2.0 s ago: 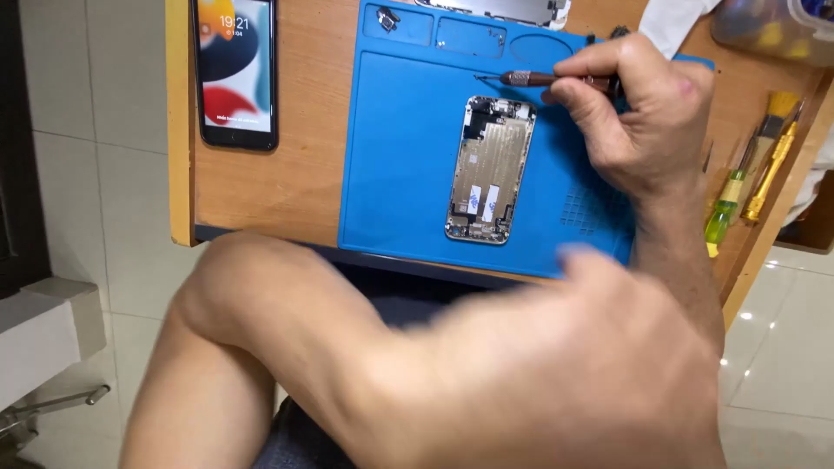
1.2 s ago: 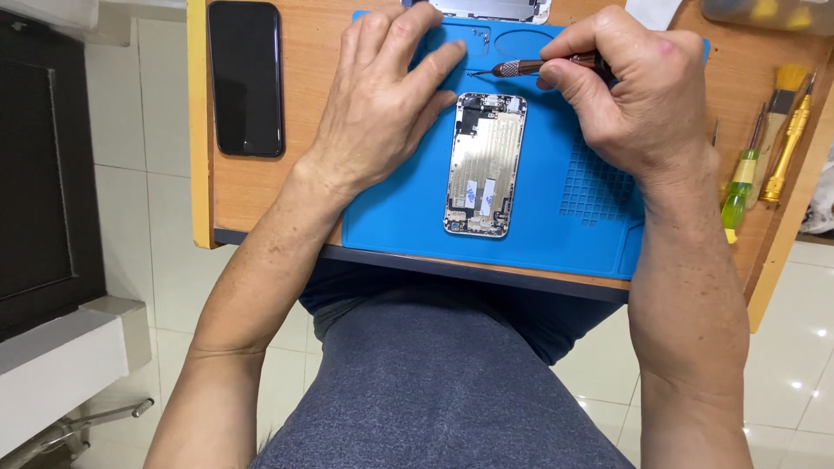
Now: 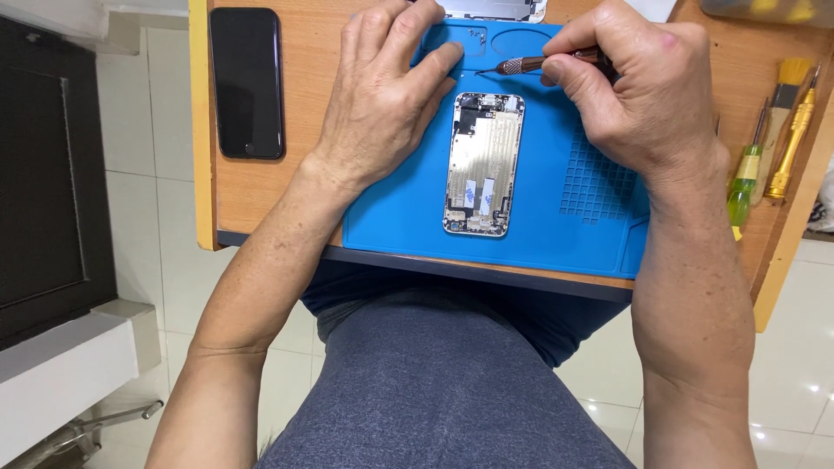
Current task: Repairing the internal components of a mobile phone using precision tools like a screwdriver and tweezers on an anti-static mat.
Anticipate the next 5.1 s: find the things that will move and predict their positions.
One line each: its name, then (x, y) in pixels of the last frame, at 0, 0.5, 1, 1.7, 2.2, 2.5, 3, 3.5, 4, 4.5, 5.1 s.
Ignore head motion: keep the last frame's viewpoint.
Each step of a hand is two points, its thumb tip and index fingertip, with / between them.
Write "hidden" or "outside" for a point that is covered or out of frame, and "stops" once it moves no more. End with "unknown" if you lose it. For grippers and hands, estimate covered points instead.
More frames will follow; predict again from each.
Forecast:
brown precision screwdriver: (545, 64) (544, 62) (557, 53) (571, 50) (562, 57) (562, 57) (555, 59) (553, 59) (555, 60) (568, 70) (547, 83)
tiny screw: hidden hidden hidden (479, 57) (476, 61) (476, 59) (468, 56) (466, 56) (464, 58) (481, 74) hidden
left hand: (457, 68)/(453, 45) (448, 71)/(446, 55) (448, 62)/(450, 68) (466, 51)/(478, 75) (471, 52)/(471, 75) (468, 54)/(473, 72) (461, 50)/(467, 69) (461, 51)/(470, 68) (460, 49)/(471, 69) (416, 15)/(437, 39) (401, 44)/(421, 81)
right hand: (551, 56)/(551, 57) (550, 57)/(553, 56) (567, 45)/(567, 41) (581, 38)/(588, 35) (572, 50)/(577, 47) (572, 54)/(576, 49) (570, 62)/(575, 51) (567, 61)/(573, 50) (568, 59)/(574, 50) (568, 75)/(585, 53) (543, 83)/(566, 68)

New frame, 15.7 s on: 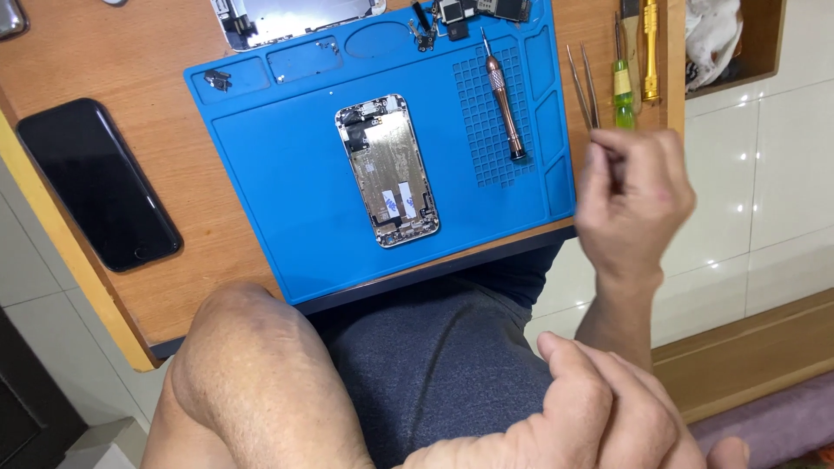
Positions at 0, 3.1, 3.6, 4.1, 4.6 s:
metal tweezers: (589, 102) (476, 4) outside (442, 16) (396, 44)
small metal phone bracket: hidden (394, 38) (398, 39) (371, 69) (344, 109)
right hand: (588, 145)/(587, 137) (450, 6)/(460, 9) outside/(465, 4) (432, 3)/(452, 17) (384, 30)/(390, 49)

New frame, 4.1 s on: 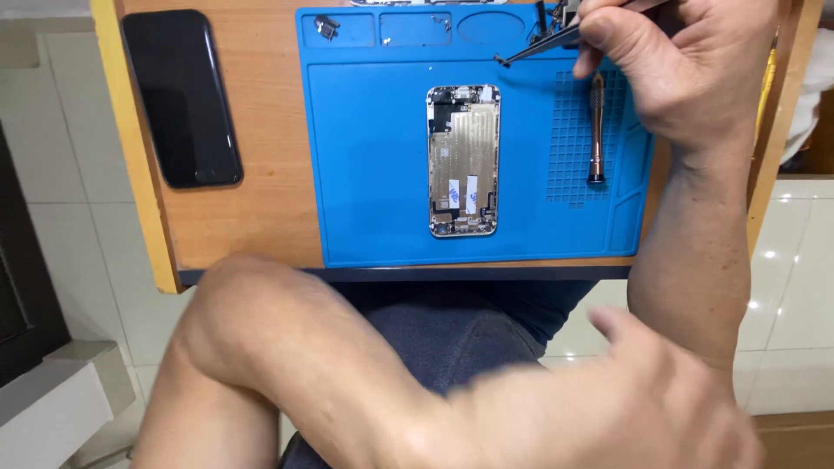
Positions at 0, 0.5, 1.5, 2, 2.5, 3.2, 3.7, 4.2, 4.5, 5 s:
metal tweezers: (586, 26) (533, 42) (529, 40) (534, 42) (530, 40) (528, 49) (526, 50) stops
small metal phone bracket: (502, 60) (464, 91) (463, 91) (467, 90) (460, 98) stops
left hand: (693, 421)/(712, 435) (418, 109)/(425, 116) (431, 108)/(448, 86) (431, 102)/(452, 90) (432, 111)/(442, 99) (443, 113)/(444, 103) (441, 110)/(446, 95) stops
right hand: (588, 10)/(598, 29) (532, 24)/(527, 45) (538, 19)/(531, 44) (544, 21)/(549, 70) (543, 21)/(538, 48) (535, 31)/(529, 50) (533, 32)/(530, 52) (533, 34)/(526, 48) (528, 42)/(524, 52) (530, 34)/(527, 47)

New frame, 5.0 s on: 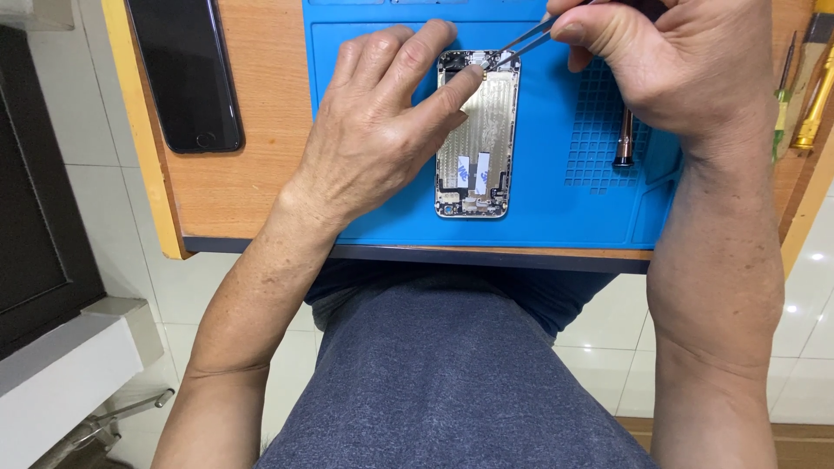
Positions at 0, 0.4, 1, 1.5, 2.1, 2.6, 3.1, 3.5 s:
metal tweezers: (558, 26) (556, 29) (555, 30) (555, 29) (765, 99) (728, 136) (747, 103) (747, 103)
left hand: (465, 89)/(471, 71) (461, 88)/(470, 68) (461, 93)/(463, 76) (456, 86)/(458, 73) (474, 123)/(457, 112) (453, 112)/(453, 106) (446, 111)/(438, 111) (447, 113)/(439, 110)
right hand: (568, 2)/(564, 18) (569, 7)/(561, 21) (567, 9)/(562, 24) (564, 12)/(561, 19) (757, 109)/(742, 65) (720, 200)/(716, 130) (614, 124)/(642, 103) (634, 129)/(653, 121)

